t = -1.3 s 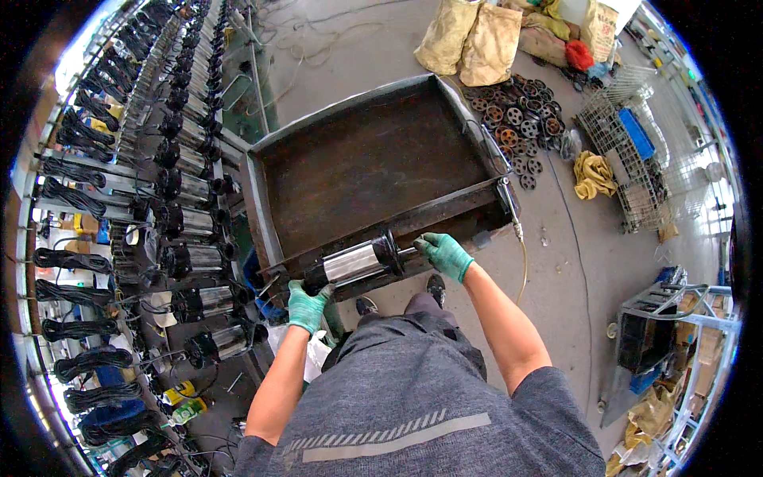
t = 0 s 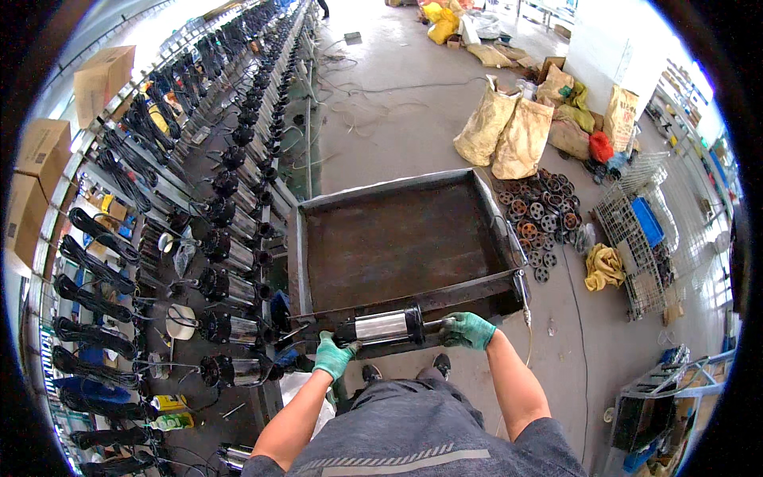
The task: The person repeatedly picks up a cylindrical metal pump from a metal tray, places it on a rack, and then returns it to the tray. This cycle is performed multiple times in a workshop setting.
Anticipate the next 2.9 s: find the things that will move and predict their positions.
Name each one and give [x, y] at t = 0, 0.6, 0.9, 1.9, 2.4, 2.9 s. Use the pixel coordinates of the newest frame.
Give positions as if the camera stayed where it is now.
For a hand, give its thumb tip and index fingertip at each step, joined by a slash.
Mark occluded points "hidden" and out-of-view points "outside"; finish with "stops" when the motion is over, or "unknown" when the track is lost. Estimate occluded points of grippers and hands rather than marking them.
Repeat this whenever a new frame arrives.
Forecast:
metal air tool with hose: [522, 292] [522, 292] [522, 292] [522, 292] [521, 290] [507, 273]
right hand: [445, 314]/[441, 324] [441, 314]/[438, 314] [443, 331]/[442, 316] [444, 313]/[446, 320] [510, 300]/[522, 296] [500, 275]/[507, 269]

